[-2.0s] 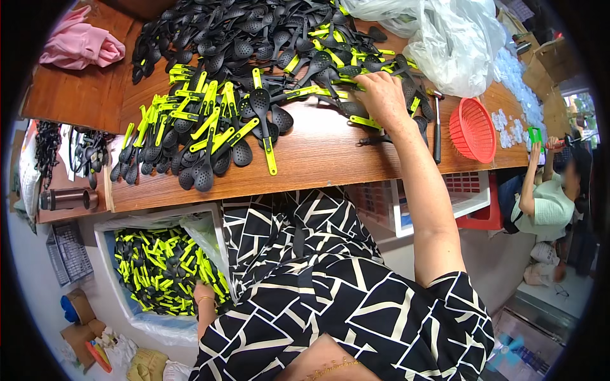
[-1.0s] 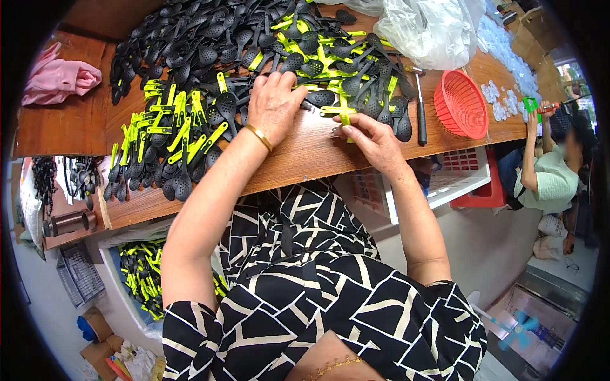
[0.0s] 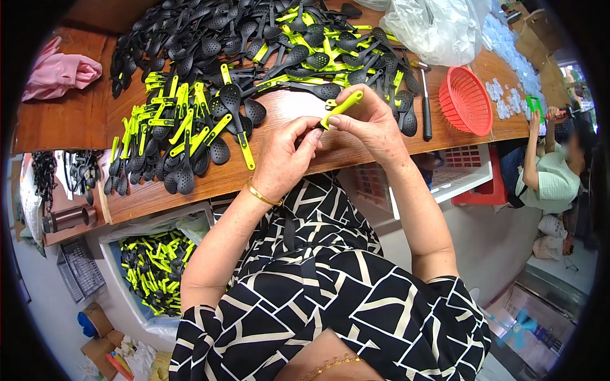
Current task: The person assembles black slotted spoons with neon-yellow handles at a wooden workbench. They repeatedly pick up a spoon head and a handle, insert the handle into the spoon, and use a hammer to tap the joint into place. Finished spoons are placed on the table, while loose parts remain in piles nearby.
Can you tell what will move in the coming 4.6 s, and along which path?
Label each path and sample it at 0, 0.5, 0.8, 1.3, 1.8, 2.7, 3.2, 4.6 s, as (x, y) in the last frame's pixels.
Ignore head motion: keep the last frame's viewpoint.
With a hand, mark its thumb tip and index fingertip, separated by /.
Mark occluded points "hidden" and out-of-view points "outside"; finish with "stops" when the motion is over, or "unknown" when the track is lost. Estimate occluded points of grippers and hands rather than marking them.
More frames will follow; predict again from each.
black slotted spoon: (305, 138) (294, 207) (298, 176) (302, 165) (295, 155) (292, 160) (288, 170) (269, 177)
neon-yellow handle half: (342, 109) (330, 168) (308, 124) (316, 110) (292, 102) (301, 100) hidden hidden
neon-yellow handle half: (331, 104) (331, 104) (345, 104) (333, 105) (314, 105) stops
neon-yellow handle half: hidden hidden hidden hidden hidden (306, 102) (302, 110) (312, 127)
left hand: (320, 132)/(325, 126) (313, 187)/(328, 188) (309, 144)/(305, 141) (317, 135)/(317, 128) (300, 122)/(301, 120) (306, 125)/(310, 117) (303, 130)/(308, 123) (296, 151)/(307, 139)
right hand: (334, 120)/(338, 101) (324, 181)/(325, 154) (352, 109)/(348, 94) (337, 107)/(338, 84) (333, 85)/(330, 78) (305, 108)/(305, 89) (297, 117)/(301, 98) (304, 139)/(309, 124)

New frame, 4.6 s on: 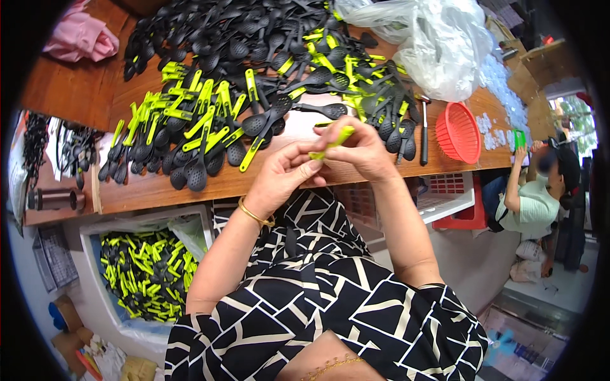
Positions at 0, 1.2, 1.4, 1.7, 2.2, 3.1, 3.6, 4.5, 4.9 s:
small hammer with black grip: (424, 128) (426, 123) (432, 126) (344, 182) (328, 189) (394, 120) (352, 152) (348, 147) (348, 147)
black slotted spoon: (300, 181) (288, 218) (288, 222) (290, 218) (290, 220) hidden hidden hidden hidden
neon-yellow handle half: (334, 142) (303, 176) (301, 174) (295, 171) (299, 172) hidden hidden hidden hidden
black slotted spoon with yellow handle: (264, 132) (264, 132) (264, 132) (264, 132) (264, 132) (264, 132) (265, 129) (287, 139) (282, 134)
neon-yellow handle half: hidden hidden hidden hidden hidden hidden hidden (348, 110) (307, 144)
left hand: (317, 162)/(326, 153) (294, 193)/(298, 194) (297, 198)/(302, 193) (295, 198)/(298, 193) (296, 197)/(297, 191) (186, 232)/(185, 227) (258, 152)/(252, 140) (283, 161)/(285, 156) (293, 155)/(295, 150)
right hand: (326, 152)/(333, 139) (425, 132)/(425, 126) (424, 144)/(425, 132) (370, 194)/(363, 175) (357, 196)/(345, 181) (401, 146)/(407, 127) (367, 166)/(361, 152) (357, 119)/(357, 110) (318, 153)/(315, 142)

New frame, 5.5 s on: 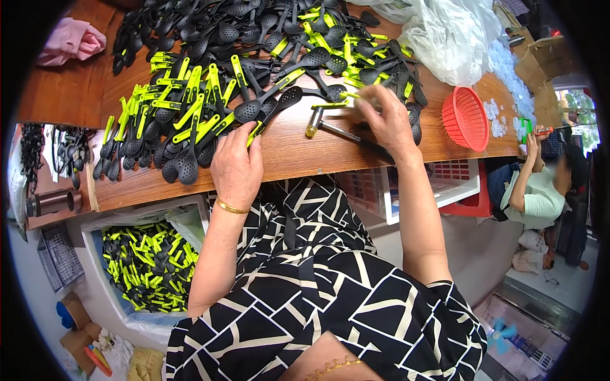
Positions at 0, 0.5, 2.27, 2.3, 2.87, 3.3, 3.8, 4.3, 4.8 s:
neon-yellow handle half: hidden (349, 76) (313, 144) (312, 144) (308, 170) (296, 151) (281, 128) (289, 125) (288, 120)
black slotted spoon: hidden hidden (282, 162) (283, 162) (274, 210) (277, 197) (277, 183) (283, 178) (285, 175)
left hand: (257, 140)/(253, 126) (288, 137)/(293, 117) (297, 154)/(299, 143) (297, 154)/(298, 143) (288, 185)/(310, 181) (286, 177)/(290, 166) (280, 154)/(284, 145) (288, 152)/(291, 142) (288, 145)/(291, 137)
right hand: (361, 103)/(365, 97) (354, 81)/(361, 77) (327, 143)/(318, 132) (327, 143)/(317, 131) (316, 173)/(306, 165) (330, 138)/(322, 126) (344, 57)/(343, 44) (315, 44)/(315, 37) (337, 53)/(335, 31)

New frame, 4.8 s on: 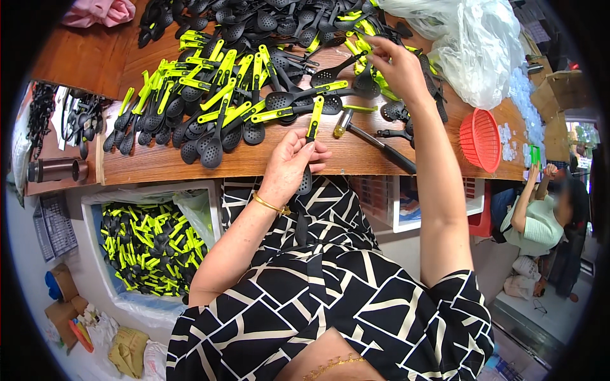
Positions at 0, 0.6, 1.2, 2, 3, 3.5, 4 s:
small hammer with black grip: (376, 143) (376, 143) (376, 143) (376, 143) (336, 160) (455, 129) (455, 125)
black slotted spoon: (306, 171) (311, 182) (287, 188) (285, 200) (285, 194) (184, 228) hidden
neon-yellow handle half: (364, 44) (325, 126) (330, 163) (304, 154) (306, 152) (159, 205) hidden
left hand: (313, 142)/(316, 134) (320, 146)/(324, 142) (310, 179)/(307, 163) (298, 180)/(299, 179) (298, 177)/(299, 189) (181, 219)/(181, 212) (278, 175)/(282, 164)
right hand: (370, 60)/(371, 38) (325, 131)/(321, 107) (336, 166)/(335, 157) (339, 158)/(334, 145) (358, 167)/(343, 155) (449, 140)/(457, 124) (394, 131)/(396, 123)

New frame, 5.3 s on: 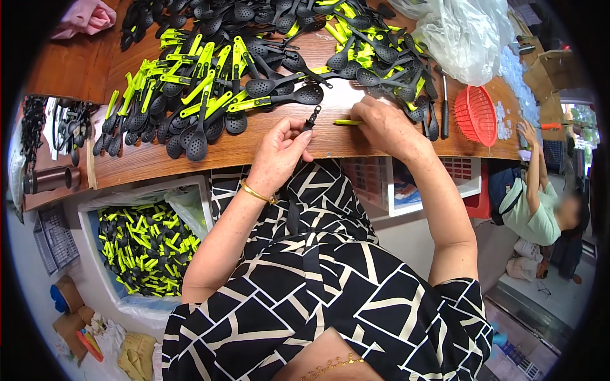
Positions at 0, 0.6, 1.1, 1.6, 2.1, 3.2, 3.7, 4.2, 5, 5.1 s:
neon-yellow handle half: (349, 122) (329, 114) (332, 121) (318, 116) (315, 114) (310, 109) (311, 115) (315, 130) stops
black slotted spoon: (305, 129) (303, 147) (304, 153) (294, 173) (296, 169) (292, 165) (290, 165) (294, 159) (294, 165) (297, 164)
neon-yellow handle half: hidden hidden hidden hidden (348, 26) (330, 103) (319, 122) (320, 131) stops
left hand: (309, 133)/(310, 127) (311, 142)/(318, 130) (315, 149)/(324, 136) (310, 141)/(310, 137) (309, 139)/(308, 134) (305, 134)/(310, 123) (308, 139)/(311, 131) (305, 150)/(307, 144) (308, 153)/(309, 148) (311, 155)/(312, 147)
right hand: (366, 124)/(361, 118) (328, 117)/(330, 91) (325, 133)/(333, 100) (332, 104)/(325, 62) (347, 30)/(353, 26) (329, 108)/(326, 104) (319, 128)/(319, 119) (318, 140)/(314, 115) (318, 145)/(314, 123) (319, 141)/(317, 113)

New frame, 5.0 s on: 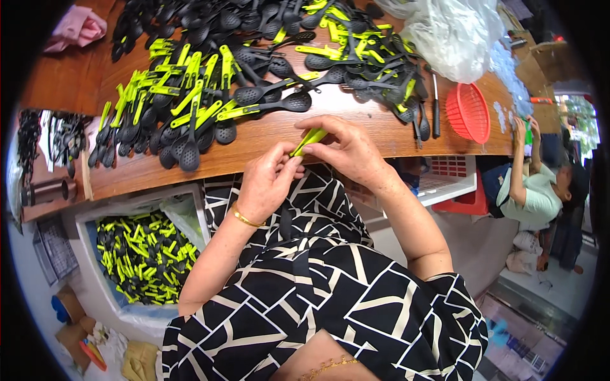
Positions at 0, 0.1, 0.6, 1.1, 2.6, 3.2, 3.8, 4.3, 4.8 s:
small hammer with black grip: (436, 101) (436, 101) (436, 101) (436, 101) (436, 101) (445, 105) (335, 143) (400, 118) (444, 107)
black slotted spoon: (284, 171) (288, 171) (286, 171) (286, 179) (278, 156) (273, 160) (272, 159) (268, 159) (207, 197)
neon-yellow handle half: (311, 142) (312, 139) (306, 137) (308, 145) (314, 141) (301, 131) (301, 128) (298, 128) (222, 150)
left hand: (298, 159)/(299, 153) (301, 161)/(302, 152) (301, 158)/(300, 152) (299, 162)/(300, 159) (293, 157)/(299, 133) (286, 155)/(285, 148) (283, 156)/(284, 149) (280, 156)/(281, 145) (212, 181)/(209, 166)
right hand: (307, 150)/(303, 129) (308, 147)/(305, 119) (307, 143)/(309, 117) (307, 152)/(310, 124) (344, 138)/(342, 124) (439, 126)/(442, 116) (356, 164)/(349, 146) (406, 144)/(409, 123) (437, 124)/(444, 113)

